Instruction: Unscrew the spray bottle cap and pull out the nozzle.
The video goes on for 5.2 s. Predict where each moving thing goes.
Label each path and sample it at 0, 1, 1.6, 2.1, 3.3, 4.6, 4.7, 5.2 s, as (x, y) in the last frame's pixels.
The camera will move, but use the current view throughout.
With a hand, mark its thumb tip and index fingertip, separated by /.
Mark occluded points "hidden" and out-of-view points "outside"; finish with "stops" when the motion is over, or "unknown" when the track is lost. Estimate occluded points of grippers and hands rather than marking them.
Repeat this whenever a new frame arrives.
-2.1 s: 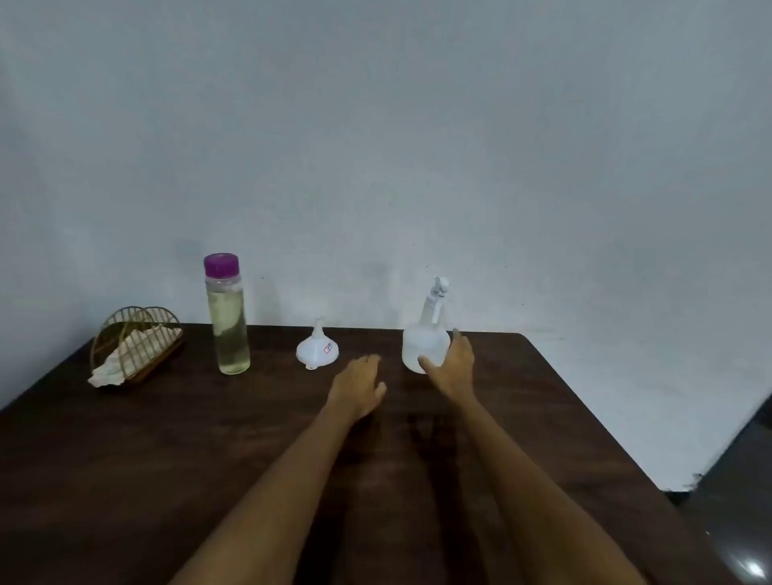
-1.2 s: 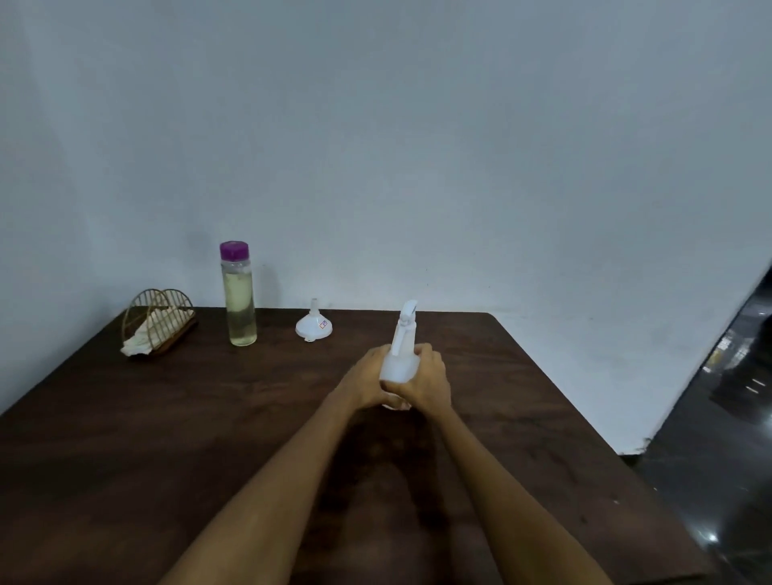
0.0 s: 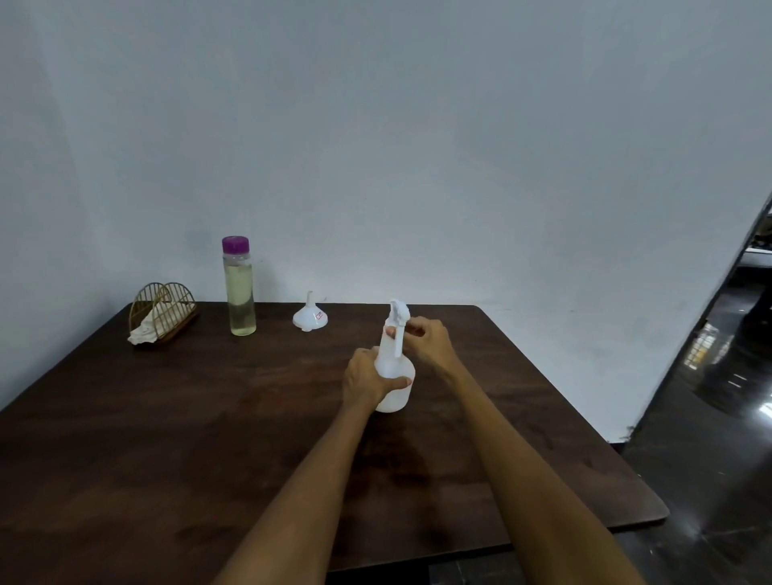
white spray nozzle with tube: (398, 315) (405, 313) (402, 316) (398, 230) (485, 194) (525, 282) stops
right hand: (388, 328)/(390, 331) (383, 307)/(403, 316) (395, 296)/(418, 292) (408, 244)/(407, 233) (488, 196)/(485, 211) (524, 283)/(528, 281) (522, 286)/(528, 284) (532, 284)/(539, 286)

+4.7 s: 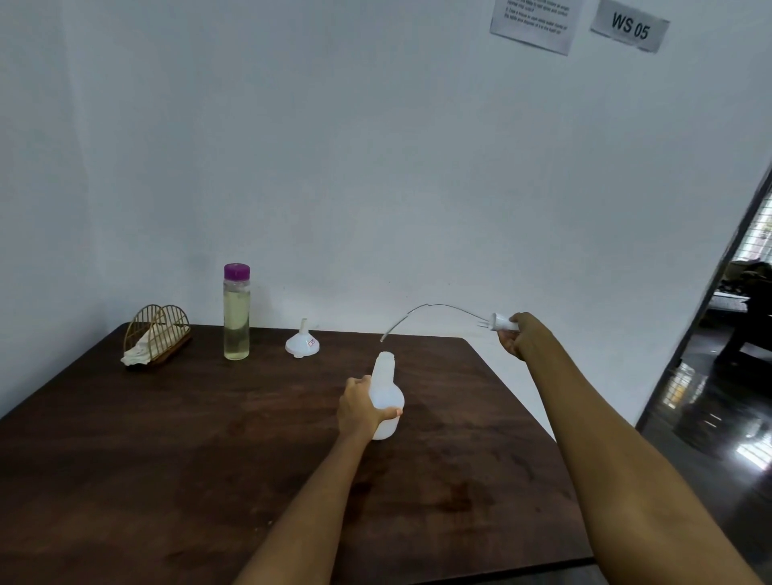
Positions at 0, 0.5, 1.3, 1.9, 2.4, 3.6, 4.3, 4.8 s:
white plastic spray bottle: (385, 399) (385, 399) (384, 399) (384, 400) (384, 399) (384, 399) (385, 400) (395, 413)
white spray nozzle with tube: (507, 322) (512, 321) (513, 323) (512, 324) (520, 310) (462, 416) (469, 409) (473, 410)
left hand: (400, 407)/(371, 380) (401, 408)/(372, 381) (399, 409)/(372, 382) (400, 408)/(371, 382) (401, 410)/(373, 385) (400, 410)/(375, 385) (400, 408)/(370, 379) (414, 426)/(376, 382)
right hand: (505, 322)/(511, 321) (515, 321)/(521, 323) (515, 322)/(521, 325) (517, 323)/(525, 326) (518, 324)/(525, 313) (455, 419)/(471, 409) (462, 412)/(478, 403) (442, 326)/(453, 332)

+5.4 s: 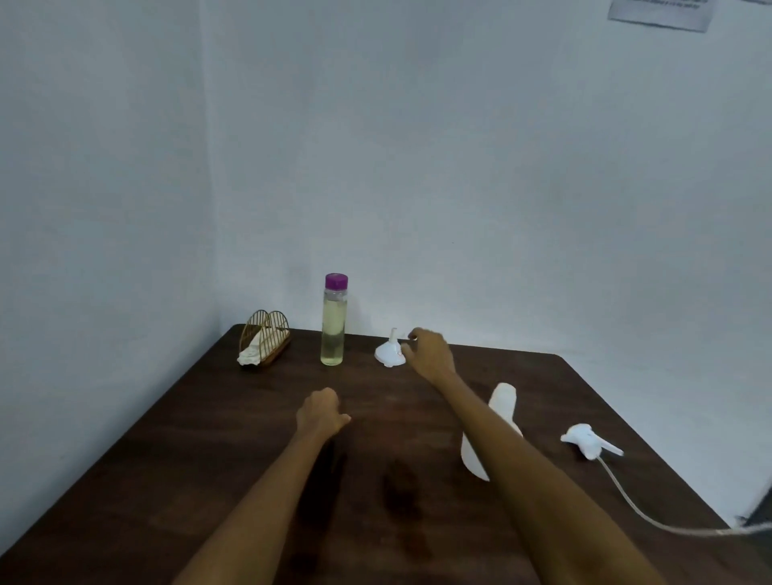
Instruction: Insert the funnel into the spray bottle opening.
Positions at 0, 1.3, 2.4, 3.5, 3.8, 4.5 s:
white plastic spray bottle: (493, 435) (493, 435) (493, 435) (495, 436) (485, 434) (472, 432)
white plastic funnel: (390, 352) (382, 363) (388, 362) (525, 351) (499, 368) (489, 366)
left hand: (348, 414)/(336, 404) (342, 370)/(340, 393) (412, 376)/(403, 384) (514, 420)/(488, 403) (497, 412)/(479, 399) (484, 413)/(465, 395)
right hand: (405, 344)/(411, 341) (370, 353)/(394, 363) (402, 365)/(399, 387) (558, 351)/(557, 370) (528, 361)/(531, 380) (518, 361)/(521, 372)

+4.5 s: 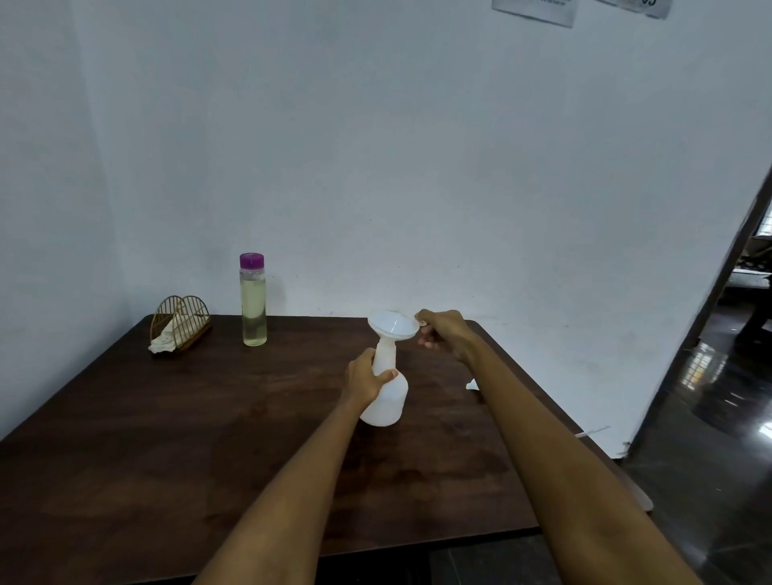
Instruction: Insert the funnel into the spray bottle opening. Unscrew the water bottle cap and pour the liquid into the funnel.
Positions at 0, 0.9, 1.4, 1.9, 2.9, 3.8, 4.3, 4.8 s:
clear water bottle: (253, 308) (253, 308) (253, 308) (253, 308) (253, 307) (262, 375) (251, 378) (254, 378)
purple bottle cap: (252, 261) (252, 261) (252, 261) (252, 261) (249, 261) (258, 310) (246, 314) (251, 312)
left hand: (394, 369)/(378, 356) (382, 360)/(373, 340) (384, 362)/(375, 343) (303, 378)/(291, 367) (186, 391)/(179, 375) (231, 312)/(241, 319) (258, 315)/(260, 297) (275, 325)/(264, 300)
right hand: (418, 319)/(420, 328) (414, 318)/(410, 325) (407, 318)/(411, 342) (350, 237)/(352, 283) (235, 293)/(261, 289) (236, 361)/(262, 343) (221, 369)/(264, 342) (221, 369)/(257, 353)

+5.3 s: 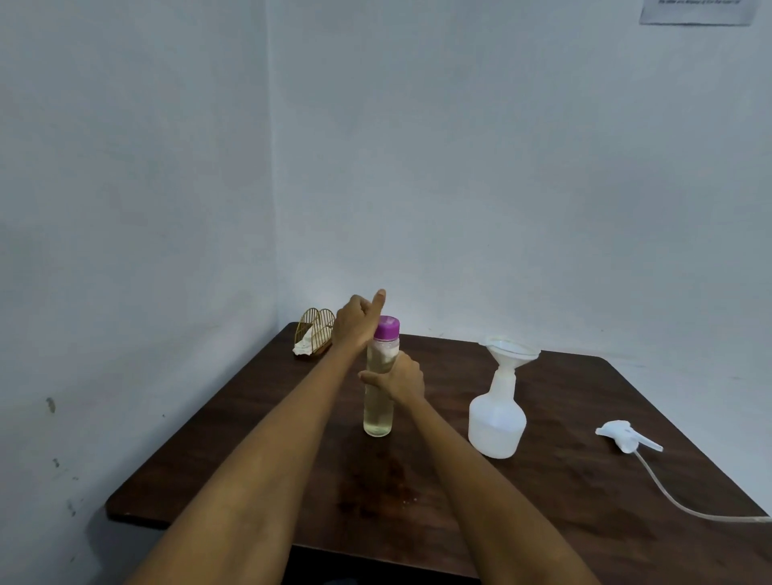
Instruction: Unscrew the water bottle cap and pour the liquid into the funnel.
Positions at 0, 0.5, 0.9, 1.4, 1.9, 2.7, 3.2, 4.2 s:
clear water bottle: (381, 386) (380, 386) (380, 384) (381, 384) (381, 379) (382, 378) (431, 369) (589, 370)
purple bottle cap: (386, 327) (386, 326) (385, 326) (383, 319) (320, 365) (329, 427) stops
left hand: (382, 291)/(378, 315) (400, 303)/(382, 304) (391, 324)/(364, 305) (408, 312)/(369, 302) (338, 355)/(318, 363) (348, 441)/(311, 394) (364, 398)/(348, 385) (483, 341)/(483, 355)
right hand: (357, 374)/(385, 365) (357, 373)/(386, 365) (357, 372)/(386, 364) (359, 375)/(388, 367) (358, 373)/(389, 366) (361, 371)/(387, 360) (412, 347)/(429, 337) (556, 366)/(570, 351)

